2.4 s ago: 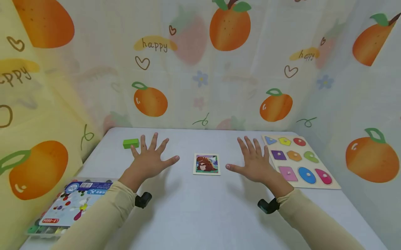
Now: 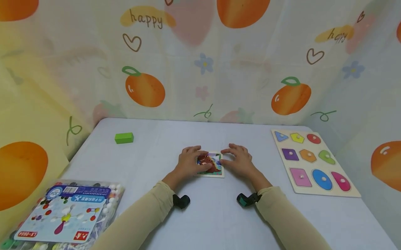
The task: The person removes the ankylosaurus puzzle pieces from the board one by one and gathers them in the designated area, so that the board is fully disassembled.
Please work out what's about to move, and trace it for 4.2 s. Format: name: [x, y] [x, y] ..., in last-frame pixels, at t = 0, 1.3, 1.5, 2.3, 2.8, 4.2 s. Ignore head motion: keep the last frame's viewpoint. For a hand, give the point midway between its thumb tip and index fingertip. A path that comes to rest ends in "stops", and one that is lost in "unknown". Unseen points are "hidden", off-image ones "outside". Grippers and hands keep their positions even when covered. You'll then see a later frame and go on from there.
white and green corner puzzle piece: [217, 158] [218, 157] [218, 157] [217, 157] [219, 157] [267, 160]
right hand: [217, 157] [215, 158] [216, 158] [216, 157] [216, 157] [261, 158]

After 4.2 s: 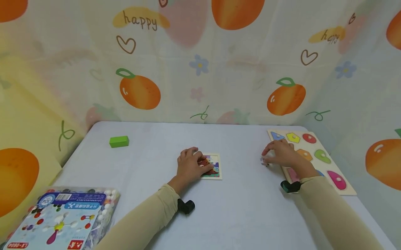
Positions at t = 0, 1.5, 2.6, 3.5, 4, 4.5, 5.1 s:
lilac and brown edge puzzle piece: [208, 158] [207, 159] [266, 175] stops
left hand: [205, 162] [200, 164] [200, 162] [201, 167] [202, 168] [201, 165] [203, 172]
right hand: [258, 159] [209, 157] [267, 176] [211, 168] stops

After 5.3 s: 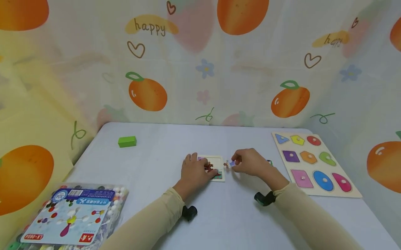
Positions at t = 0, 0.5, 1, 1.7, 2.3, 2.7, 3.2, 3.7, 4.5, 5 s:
purple-blue and brown edge puzzle piece: [230, 165] [277, 193] stops
red-brown center puzzle piece: [210, 166] [210, 166] [210, 166] [208, 167] [219, 161] [254, 170] [251, 175] hidden hidden [252, 175]
pink and red corner puzzle piece: hidden hidden [202, 161] [202, 161] [202, 161] [202, 161] [202, 161] [202, 161] [204, 157] [251, 162]
left hand: [208, 169] [204, 166] [202, 166] [204, 169] [204, 169] [205, 170] [202, 167] [200, 173] stops
right hand: [229, 167] [274, 194] [232, 173] [208, 166] [218, 161] [252, 169] [250, 173] [211, 161] [203, 157] [249, 159]

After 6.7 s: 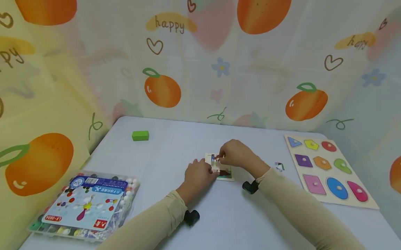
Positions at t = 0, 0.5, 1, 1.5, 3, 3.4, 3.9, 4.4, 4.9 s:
blue and brown dinosaur face puzzle piece: [216, 159] [262, 190] [266, 195] stops
teal and brown corner puzzle piece: [227, 174] [227, 174] [227, 174] [228, 173] [249, 162] stops
brown and green edge puzzle piece: [221, 174] [221, 174] [221, 174] [221, 174] [221, 174] [221, 174] [221, 173] [231, 173] [248, 178]
right hand: [218, 160] [262, 191] [260, 192] [226, 174] [244, 161] [225, 171] [220, 175] [234, 173] [250, 179]

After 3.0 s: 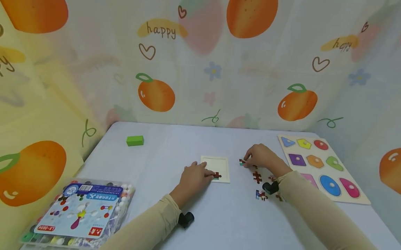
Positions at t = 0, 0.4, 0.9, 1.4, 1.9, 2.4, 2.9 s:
brown and green edge puzzle piece: [217, 176] [217, 176] [216, 175] [226, 174] [243, 179] hidden hidden
left hand: [209, 174] [208, 173] [207, 174] [207, 175] [205, 173] [201, 173] [199, 175]
right hand: [239, 162] [220, 173] [215, 177] [228, 174] [245, 179] [211, 172] [206, 174]

